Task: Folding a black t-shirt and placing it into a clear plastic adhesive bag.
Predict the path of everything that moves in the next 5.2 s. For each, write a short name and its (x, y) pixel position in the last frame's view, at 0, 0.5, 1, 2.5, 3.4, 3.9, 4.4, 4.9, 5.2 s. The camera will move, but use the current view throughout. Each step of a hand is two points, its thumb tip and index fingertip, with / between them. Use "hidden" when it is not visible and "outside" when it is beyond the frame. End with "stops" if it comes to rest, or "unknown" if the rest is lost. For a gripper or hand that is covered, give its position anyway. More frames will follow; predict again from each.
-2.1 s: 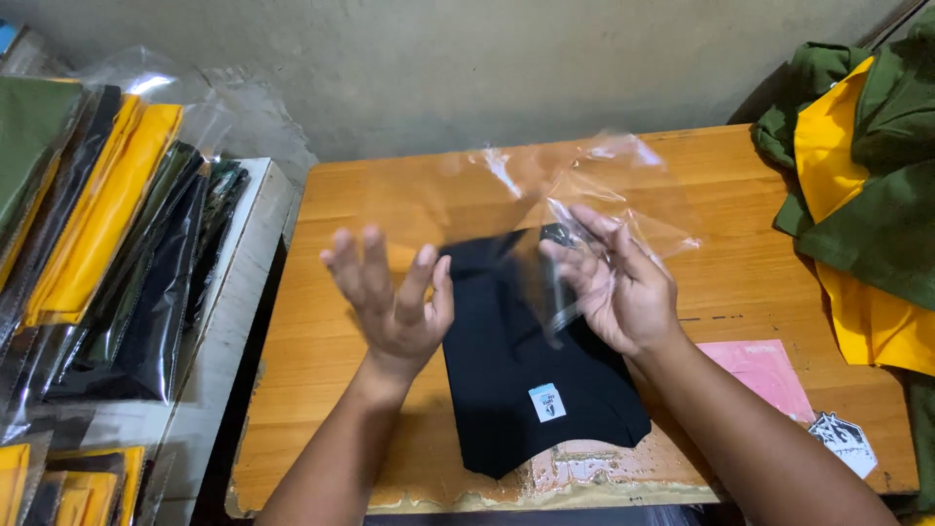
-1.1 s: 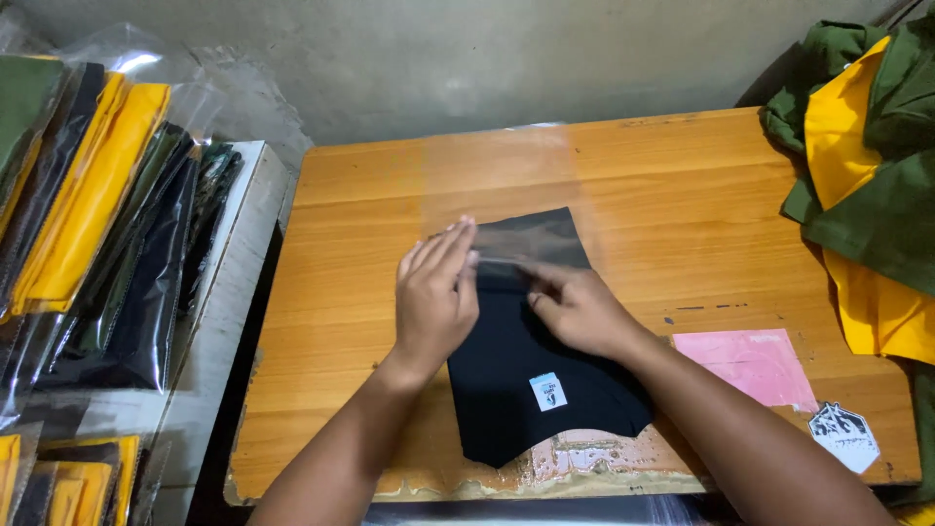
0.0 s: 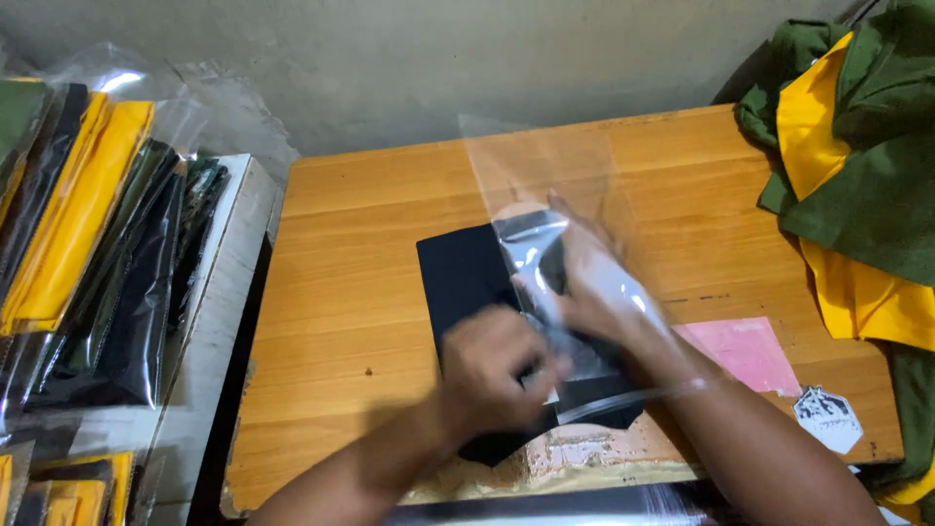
clear plastic adhesive bag: (570, 270) (567, 290) (604, 326) (501, 280) (563, 331) (570, 347) (587, 341) (577, 324) (579, 301)
left hand: (566, 351)/(539, 367) (541, 320)/(531, 336) (555, 354)/(546, 372) (336, 209)/(347, 232) (417, 245)/(425, 255) (434, 240)/(435, 262) (424, 232)/(416, 243) (542, 443)/(559, 363) (539, 357)/(513, 334)
right hand: (521, 284)/(553, 201) (519, 288)/(496, 256) (501, 230)/(542, 184) (471, 350)/(465, 224) (504, 418)/(457, 304) (489, 389)/(449, 304) (494, 389)/(458, 266) (501, 341)/(467, 243) (496, 341)/(479, 228)

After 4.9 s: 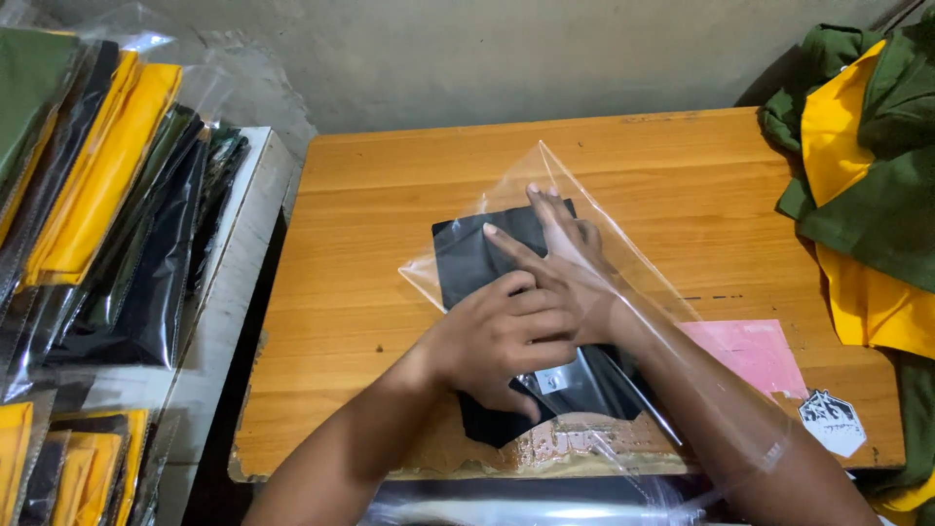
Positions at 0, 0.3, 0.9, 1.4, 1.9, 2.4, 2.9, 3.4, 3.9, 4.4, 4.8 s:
black t-shirt: (532, 321) (532, 321) (532, 321) (532, 321) (532, 321) (532, 326) (572, 317) (581, 302) (585, 305) (593, 305) (604, 309)
clear plastic adhesive bag: (592, 314) (594, 293) (485, 232) (473, 219) (440, 188) (429, 174) (421, 184) (406, 212) (437, 210) (439, 212) (415, 213)
left hand: (554, 426)/(573, 351) (552, 344)/(527, 321) (385, 231)/(387, 228) (518, 309)/(531, 263) (429, 214)/(445, 216) (420, 218)/(431, 185) (412, 225)/(427, 211) (384, 289)/(373, 293) (554, 330)/(553, 284) (558, 337)/(560, 275) (546, 338)/(522, 272)
right hand: (512, 329)/(485, 230) (508, 328)/(498, 216) (491, 319)/(478, 244) (478, 318)/(471, 279) (523, 265)/(548, 260) (538, 296)/(571, 251) (586, 276)/(563, 246) (601, 292)/(584, 235) (597, 287)/(580, 229) (601, 300)/(582, 210) (634, 305)/(617, 227)

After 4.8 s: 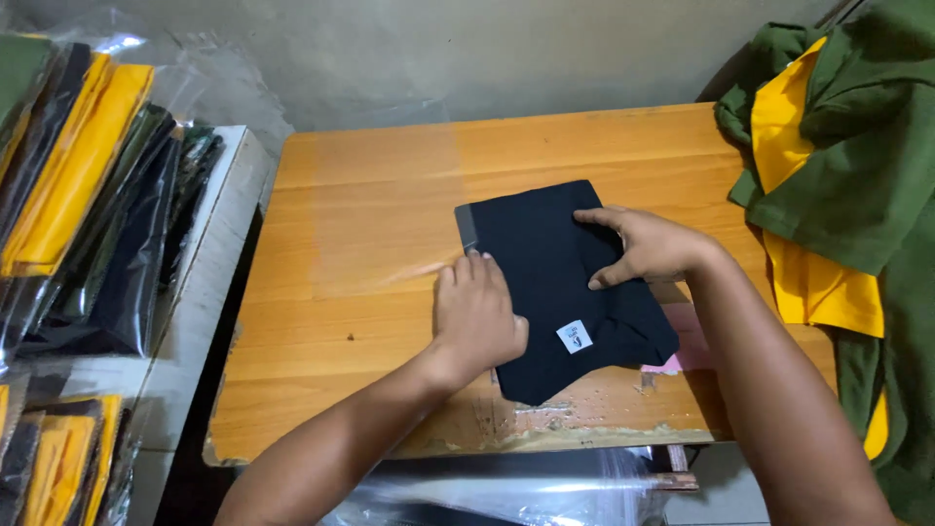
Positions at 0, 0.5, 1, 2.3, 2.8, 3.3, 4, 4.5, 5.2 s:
black t-shirt: (560, 289) (573, 282) (545, 288) (520, 293) (522, 293) (526, 296) (529, 298) (528, 300) (553, 300)
left hand: (509, 320)/(487, 258) (582, 308)/(547, 233) (563, 311)/(560, 250) (471, 245)/(472, 252) (472, 239)/(484, 218) (499, 270)/(483, 215) (500, 276)/(480, 222) (495, 279)/(492, 230) (480, 260)/(485, 202)
right hand: (590, 286)/(576, 215) (584, 288)/(578, 190) (538, 291)/(523, 205) (500, 307)/(485, 230) (465, 306)/(475, 252) (498, 291)/(501, 225) (508, 300)/(495, 232) (487, 320)/(512, 272) (539, 282)/(529, 244)

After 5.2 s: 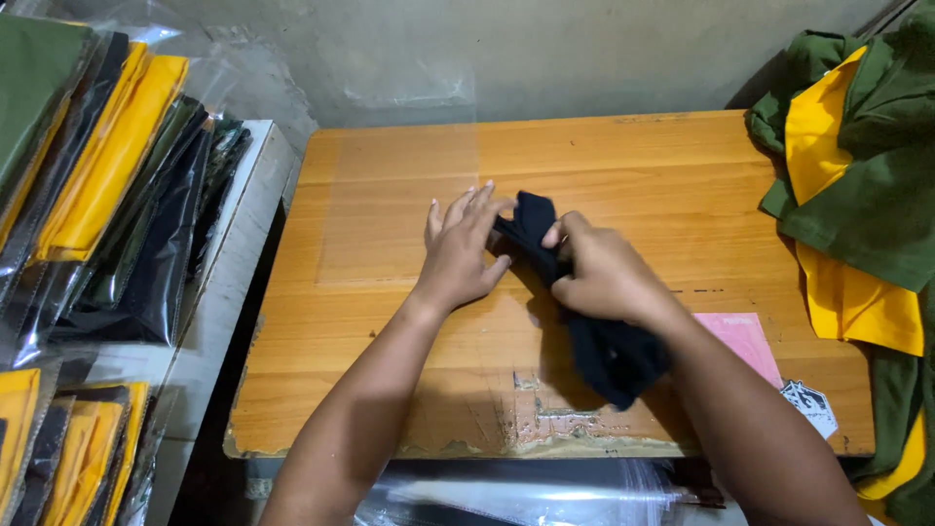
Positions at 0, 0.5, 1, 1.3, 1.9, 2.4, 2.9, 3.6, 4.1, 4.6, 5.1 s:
black t-shirt: (584, 304) (556, 304) (538, 303) (536, 309) (584, 254) (586, 257) (585, 277) (577, 306) (568, 319) (563, 320) (563, 313)
clear plastic adhesive bag: (400, 193) (400, 193) (400, 193) (400, 193) (433, 192) (451, 193) (444, 185) (447, 180) (446, 179) (463, 175) (459, 175)
left hand: (507, 261)/(514, 202) (485, 236)/(486, 214) (493, 211)/(486, 208) (484, 202)/(478, 206) (474, 275)/(475, 241) (463, 259)/(460, 259) (458, 246)/(459, 237) (441, 241)/(450, 236) (431, 247)/(452, 240) (446, 226)/(467, 211) (439, 244)/(473, 209)
right hand: (567, 286)/(557, 246) (565, 291)/(546, 249) (536, 329)/(489, 244) (527, 332)/(488, 230) (586, 266)/(565, 174) (584, 272)/(562, 179) (589, 297)/(544, 199) (578, 320)/(518, 231) (570, 341)/(506, 259) (557, 328)/(502, 257) (553, 315)/(507, 250)

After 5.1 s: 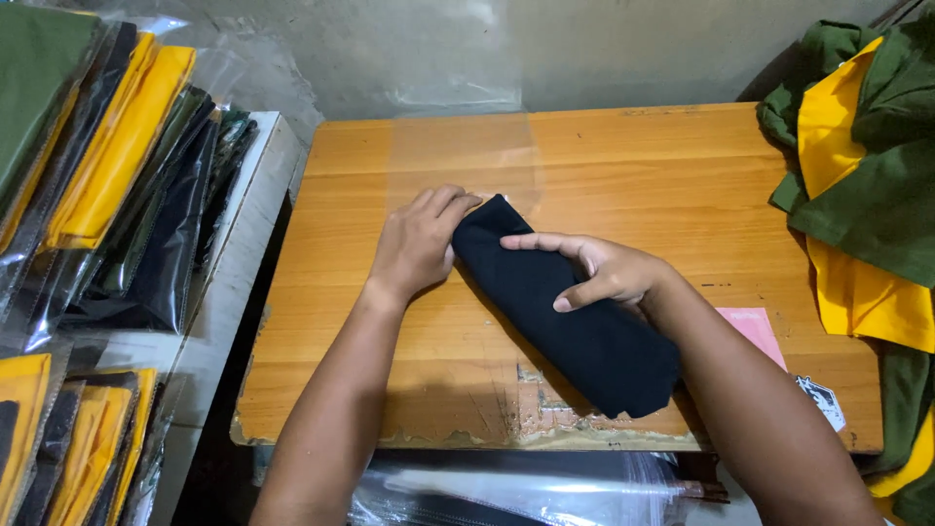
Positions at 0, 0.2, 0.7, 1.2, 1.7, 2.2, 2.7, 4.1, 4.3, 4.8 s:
black t-shirt: (565, 307) (566, 312) (563, 296) (568, 293) (556, 271) (555, 278) (566, 248) (564, 255) (571, 256) (558, 247)
clear plastic adhesive bag: (462, 168) (465, 164) (459, 165) (458, 174) (460, 172) (454, 175) (495, 153) (451, 224) (457, 221) (473, 201)
left hand: (442, 238)/(475, 202) (438, 228)/(475, 204) (455, 241)/(504, 204) (452, 248)/(511, 206) (473, 255)/(531, 208) (473, 248)/(513, 237) (425, 196)/(427, 220) (494, 270)/(492, 274) (482, 271)/(479, 272) (484, 258)/(473, 270)
right hand: (556, 309)/(510, 244) (555, 314)/(504, 251) (550, 286)/(514, 217) (555, 285)/(519, 212) (557, 257)/(533, 179) (556, 266)/(556, 196) (577, 234)/(559, 160) (571, 222)/(545, 183) (574, 232)/(540, 191) (569, 224)/(549, 182)

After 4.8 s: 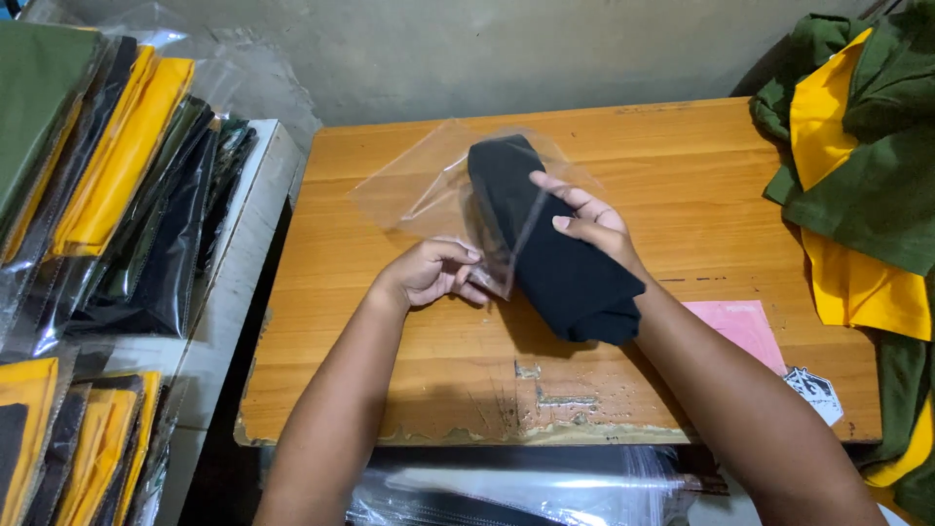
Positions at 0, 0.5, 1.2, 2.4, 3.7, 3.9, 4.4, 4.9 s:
black t-shirt: (552, 244) (526, 260) (538, 267) (534, 246) (529, 219) (530, 216) (530, 223) (539, 213)
clear plastic adhesive bag: (467, 202) (453, 182) (461, 188) (493, 191) (526, 197) stops
left hand: (480, 257)/(470, 269) (501, 238)/(444, 193) (513, 263)/(523, 209) (524, 285)/(564, 234) (470, 239)/(475, 254) (474, 236)/(477, 253) (473, 238)/(476, 254) (480, 242)/(481, 257)
right hand: (562, 222)/(542, 181) (524, 243)/(514, 196) (528, 250)/(514, 195) (544, 219)/(532, 174) (547, 238)/(556, 197) (552, 230)/(567, 180) (559, 237)/(552, 205) (569, 216)/(576, 212)

